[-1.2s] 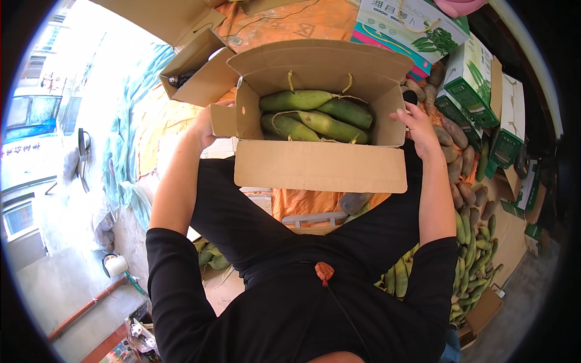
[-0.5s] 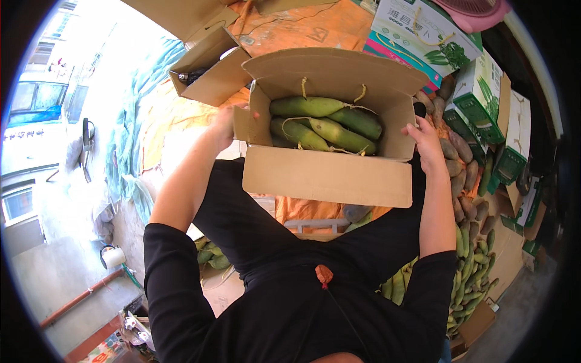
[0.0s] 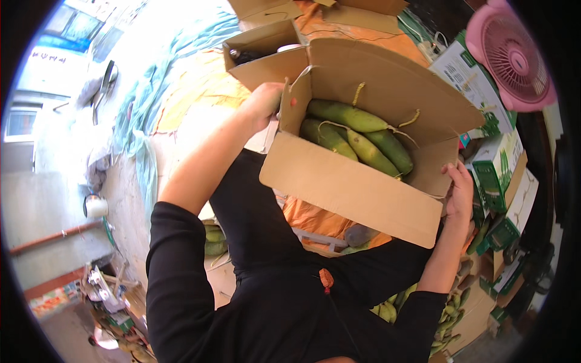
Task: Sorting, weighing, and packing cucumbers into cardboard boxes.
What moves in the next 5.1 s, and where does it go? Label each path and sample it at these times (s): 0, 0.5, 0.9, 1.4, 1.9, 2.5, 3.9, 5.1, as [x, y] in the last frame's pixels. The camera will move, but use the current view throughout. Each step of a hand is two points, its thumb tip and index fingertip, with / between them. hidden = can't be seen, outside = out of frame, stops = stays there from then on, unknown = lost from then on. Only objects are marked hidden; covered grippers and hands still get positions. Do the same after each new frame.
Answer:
open cardboard box filled with green cucumbers: [361, 141] [207, 124] [163, 160] [196, 207] [195, 201] [202, 226] stops
empty white and green printed carton: [516, 213] [516, 213] [516, 213] [516, 213] [516, 213] [516, 213] [523, 208] [433, 301]
left hand: [287, 90]/[293, 95] [145, 86]/[154, 80] [135, 161]/[138, 162] [146, 211]/[152, 207] [155, 194]/[159, 193] [165, 150]/[168, 145] [276, 98]/[281, 93] [438, 262]/[451, 251]
right hand: [449, 164]/[447, 156] [386, 64]/[378, 59] [236, 125]/[242, 110] [219, 194]/[227, 184] [219, 196]/[225, 186] [211, 111]/[209, 106] [499, 219]/[517, 214] [446, 333]/[450, 331]

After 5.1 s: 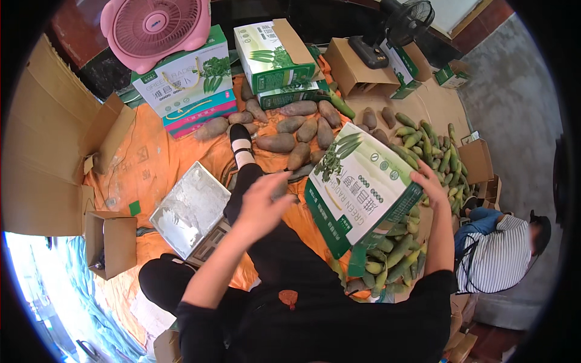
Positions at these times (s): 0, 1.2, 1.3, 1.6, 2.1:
empty white and green printed carton: [361, 189] [157, 218] [148, 225] [143, 240] [115, 170]
left hand: [287, 197]/[286, 174] [182, 235]/[194, 215] [178, 243]/[188, 222] [162, 265]/[165, 245] [100, 293]/[95, 279]
right hand: [412, 175]/[418, 161] [225, 218]/[194, 188] [213, 207]/[184, 170] [187, 174]/[185, 151] [169, 181]/[168, 173]

